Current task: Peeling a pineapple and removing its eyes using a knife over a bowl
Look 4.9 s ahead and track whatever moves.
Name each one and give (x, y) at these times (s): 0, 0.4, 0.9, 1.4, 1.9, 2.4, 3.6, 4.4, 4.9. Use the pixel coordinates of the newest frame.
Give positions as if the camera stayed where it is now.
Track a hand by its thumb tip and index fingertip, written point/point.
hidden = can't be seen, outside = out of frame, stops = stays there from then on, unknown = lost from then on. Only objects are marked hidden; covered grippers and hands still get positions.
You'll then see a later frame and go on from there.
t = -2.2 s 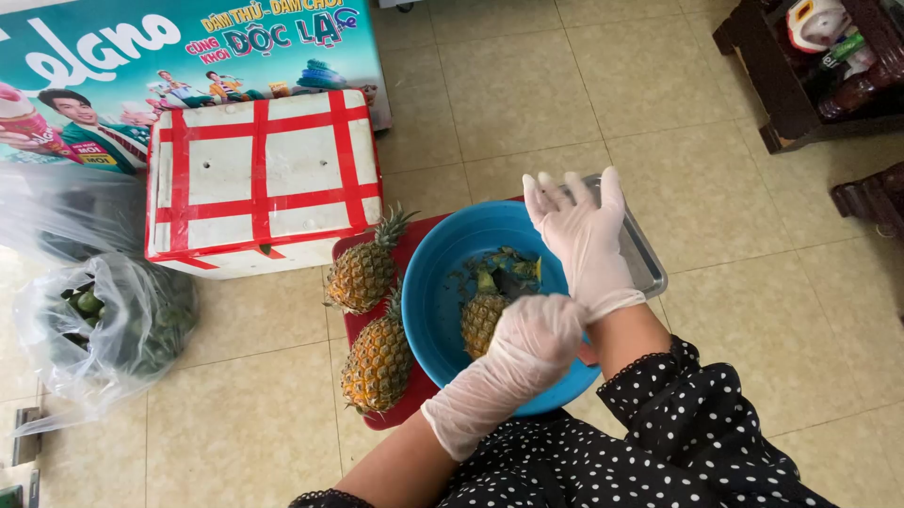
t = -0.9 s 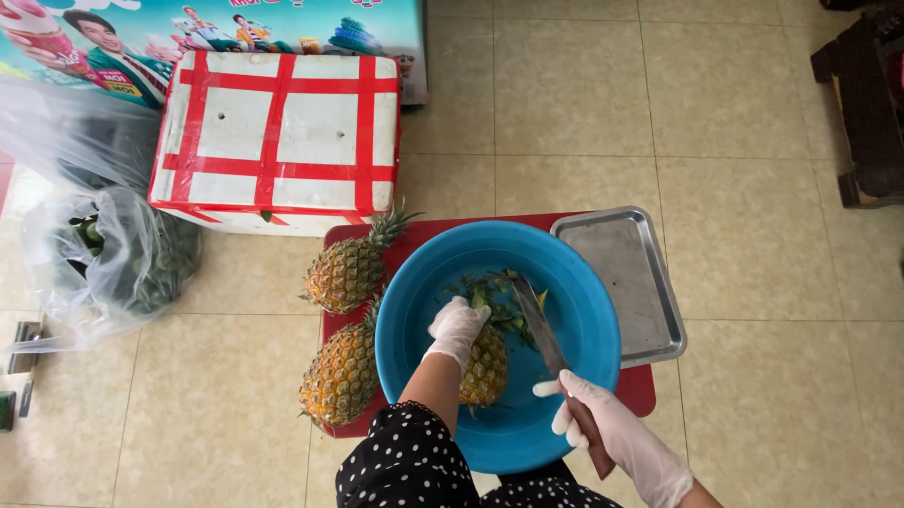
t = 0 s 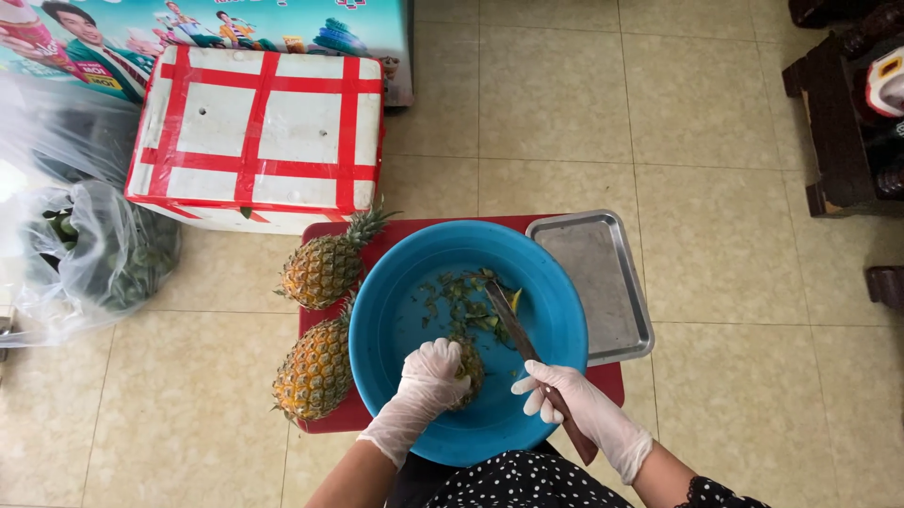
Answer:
pineapple with trimmed crown: (458, 371) (458, 326) (451, 328) (453, 332) (456, 337) (463, 342) (463, 343) (459, 345) (458, 348)
knife with wooden handle: (535, 364) (524, 359) (498, 343) (493, 334) (491, 367) (497, 379) (499, 357) (491, 340) (492, 346)
left hand: (463, 376)/(450, 366) (467, 351)/(453, 335) (466, 339)/(419, 312) (456, 334)/(428, 346) (464, 366)/(419, 345) (423, 333)/(457, 363) (467, 342)/(439, 364) (451, 405)/(467, 382) (456, 388)/(423, 331)
right hand: (529, 361)/(515, 389) (525, 345)/(503, 384) (489, 349)/(509, 372) (484, 334)/(500, 359) (484, 366)/(509, 371) (485, 379)/(518, 388) (486, 353)/(520, 373) (483, 335)/(510, 358) (497, 351)/(507, 380)

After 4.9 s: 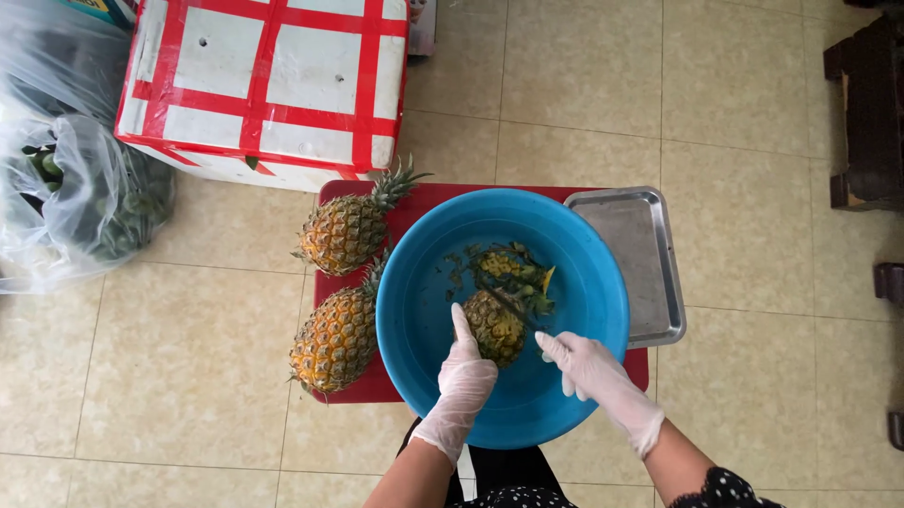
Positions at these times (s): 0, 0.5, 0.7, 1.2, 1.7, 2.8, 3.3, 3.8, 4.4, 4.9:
knife with wooden handle: (534, 327) (550, 352) (550, 344) (525, 324) (523, 306) (535, 347) (520, 316) (518, 309) (529, 322) (530, 319)
left hand: (486, 367)/(452, 304) (490, 350)/(448, 294) (479, 353)/(448, 293) (472, 360)/(444, 297) (471, 363)/(449, 303) stops
right hand: (539, 333)/(543, 363) (531, 357)/(568, 367) (526, 344)/(564, 362) (521, 318)/(540, 349) (511, 297)/(528, 336) (531, 344)/(553, 360) (510, 307)/(525, 345) (511, 302)/(523, 342) (525, 314)/(539, 355) (525, 312)/(541, 353)

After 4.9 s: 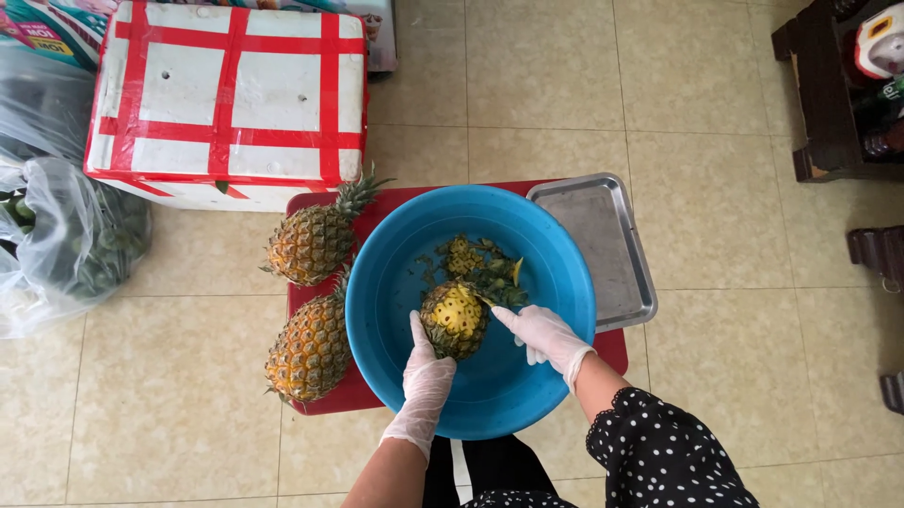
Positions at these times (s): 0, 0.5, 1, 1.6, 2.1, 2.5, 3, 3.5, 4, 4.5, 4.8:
knife with wooden handle: (501, 310) (496, 315) (524, 347) (490, 308) (502, 330) (474, 298) (483, 307) (494, 314) (488, 303) (506, 346) (483, 303)
left hand: (443, 362)/(409, 312) (461, 363)/(409, 342) (448, 334)/(404, 329) (446, 331)/(396, 324) (447, 337)/(397, 319) (446, 356)/(405, 318) (441, 362)/(406, 321) (440, 364)/(401, 319) (439, 363)/(400, 320) stops
right hand: (494, 303)/(515, 344) (493, 309)/(510, 349) (500, 357)/(540, 362) (465, 306)/(496, 319) (481, 326)/(516, 344) (463, 298)/(488, 318) (477, 302)/(496, 338) (490, 306)/(504, 350) (479, 294)/(489, 340) (490, 350)/(523, 363) (475, 301)/(497, 335)

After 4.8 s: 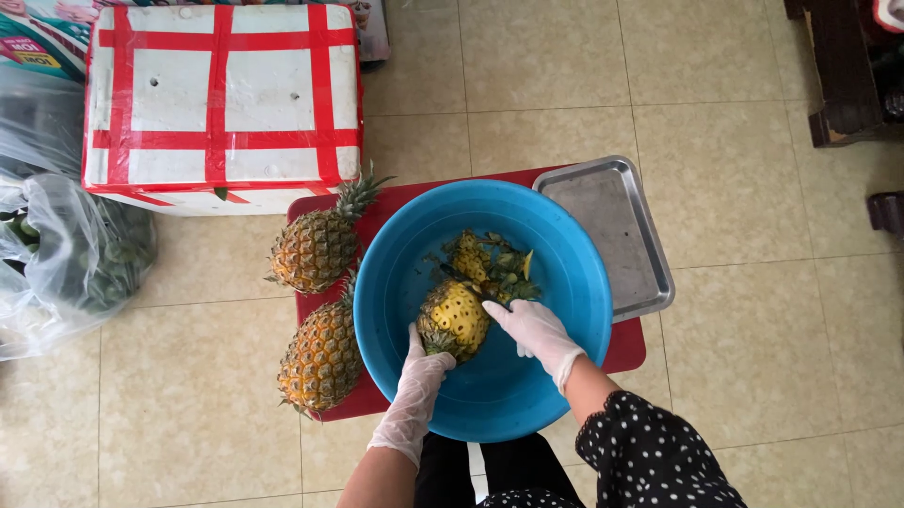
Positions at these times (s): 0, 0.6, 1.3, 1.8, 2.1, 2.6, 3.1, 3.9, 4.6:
pineapple with trimmed crown: (453, 320) (474, 312) (478, 308) (470, 316) stops
knife with wooden handle: (494, 302) (545, 350) (521, 321) (533, 338) (538, 326) (528, 350) (504, 305) (505, 305) (514, 308)
left hand: (454, 359)/(410, 323) (465, 356)/(431, 310) (467, 348)/(435, 306) (453, 356)/(427, 308) stops
right hand: (486, 300)/(510, 333) (525, 359)/(565, 366) (502, 323)/(539, 338) (521, 336)/(547, 359) (522, 325)/(551, 350) (511, 357)/(544, 364) (487, 304)/(517, 316) (498, 304)/(519, 335) (504, 305)/(529, 327)

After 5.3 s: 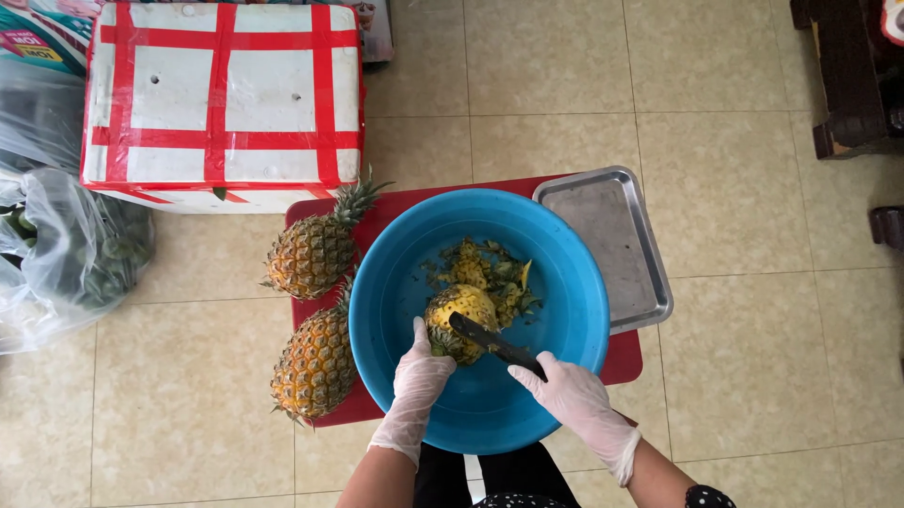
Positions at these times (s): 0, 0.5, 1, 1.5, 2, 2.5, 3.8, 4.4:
knife with wooden handle: (527, 361) (504, 314) (499, 308) (509, 327) (505, 321) (519, 336) (505, 324) (505, 326)
left hand: (447, 366)/(414, 316) (445, 367)/(415, 320) (446, 376)/(415, 321) (444, 380)/(416, 321) (448, 382)/(417, 321) (472, 350)/(432, 336) (466, 330)/(418, 316) (462, 329)/(415, 316)
right hand: (512, 369)/(545, 376) (501, 313)/(517, 349) (493, 311)/(516, 343) (509, 324)/(528, 365) (498, 313)/(509, 358) (510, 335)/(536, 347) (485, 325)/(519, 334) (482, 323)/(517, 337)

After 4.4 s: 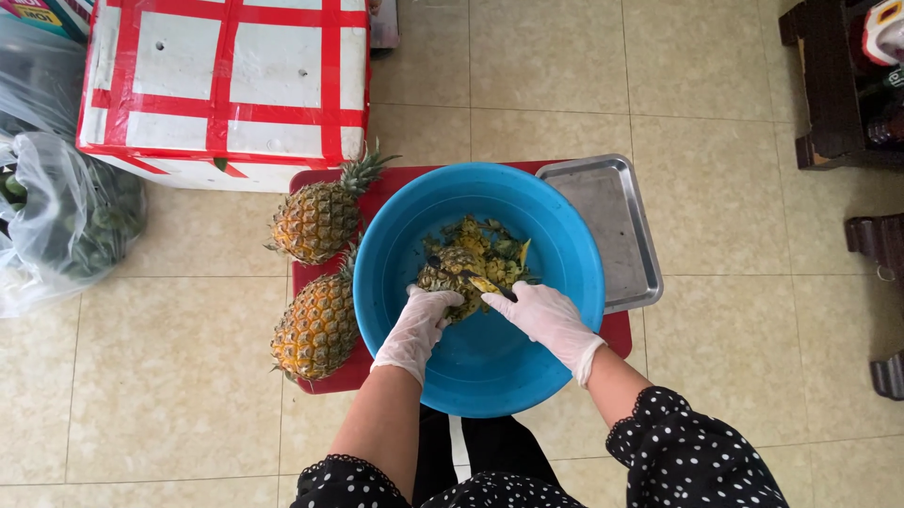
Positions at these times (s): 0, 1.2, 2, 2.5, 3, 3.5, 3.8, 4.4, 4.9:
pineapple with trimmed crown: (451, 285) (463, 288) (464, 279) (464, 269) (454, 267) (448, 267) stops
knife with wooden handle: (506, 295) (506, 296) (514, 309) (514, 319) (526, 313) (506, 313) (505, 293) (504, 284) (506, 283)
left hand: (462, 300)/(415, 289) (472, 307)/(421, 271) (463, 309)/(438, 254) (464, 305)/(425, 250) (453, 278)/(412, 260) (449, 284)/(411, 258) (452, 288)/(416, 264) (449, 291)/(412, 267) (450, 296)/(412, 268)
right hand: (485, 289)/(516, 308) (505, 292)/(523, 328) (517, 309)/(520, 341) (512, 321)/(521, 347) (521, 304)/(510, 335) (500, 311)/(511, 341) (494, 287)/(505, 322) (493, 278)/(506, 313) (495, 278)/(504, 317)

